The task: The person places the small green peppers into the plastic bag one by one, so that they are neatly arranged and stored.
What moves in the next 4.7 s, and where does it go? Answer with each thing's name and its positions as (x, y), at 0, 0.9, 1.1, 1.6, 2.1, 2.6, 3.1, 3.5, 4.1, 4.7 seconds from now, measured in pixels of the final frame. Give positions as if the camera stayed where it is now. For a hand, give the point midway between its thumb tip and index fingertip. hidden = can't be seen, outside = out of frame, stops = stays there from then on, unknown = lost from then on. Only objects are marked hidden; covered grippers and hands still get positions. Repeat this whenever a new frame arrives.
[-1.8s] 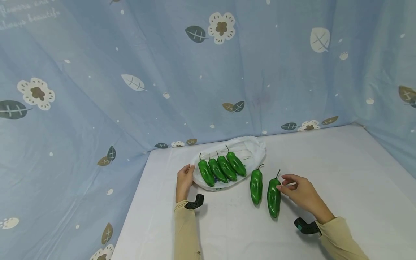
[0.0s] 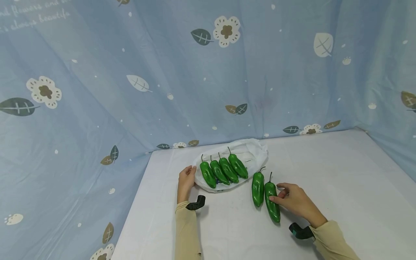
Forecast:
green pepper: (272, 201) (271, 202) (271, 203) (273, 200) (274, 194) (275, 186) (274, 179) (271, 174) (265, 168) (263, 164)
right hand: (273, 194) (271, 196) (271, 196) (273, 195) (274, 190) (274, 182) (273, 175) (271, 169) (266, 163) (264, 159)

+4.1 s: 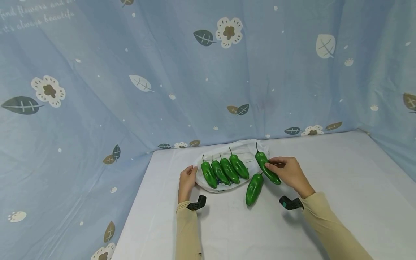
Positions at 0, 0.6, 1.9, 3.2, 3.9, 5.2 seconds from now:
green pepper: (266, 168) (264, 164) (255, 161) (251, 161) stops
right hand: (267, 164) (265, 160) (255, 157) (251, 158) (249, 160) (257, 159)

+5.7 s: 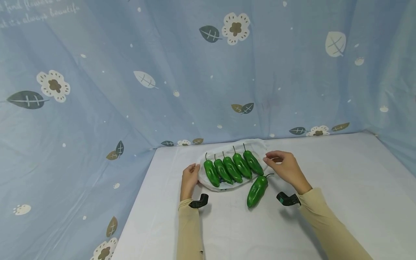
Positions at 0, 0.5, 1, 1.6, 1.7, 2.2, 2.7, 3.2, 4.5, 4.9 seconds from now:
right hand: (265, 158) (270, 163) (272, 166) (271, 171) (271, 173) (269, 178) (268, 182) (264, 184) (266, 184) (269, 181)

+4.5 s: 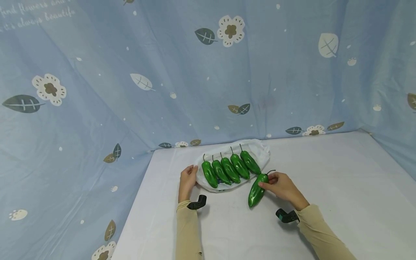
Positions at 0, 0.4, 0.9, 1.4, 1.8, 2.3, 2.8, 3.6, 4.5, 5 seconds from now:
green pepper: (257, 190) (261, 188) (263, 188) (265, 187) (267, 185) (271, 180) (271, 175) (271, 166) (266, 159) (262, 158)
right hand: (263, 183) (266, 181) (268, 180) (270, 179) (271, 177) (273, 170) (273, 166) (271, 156) (265, 150) (260, 149)

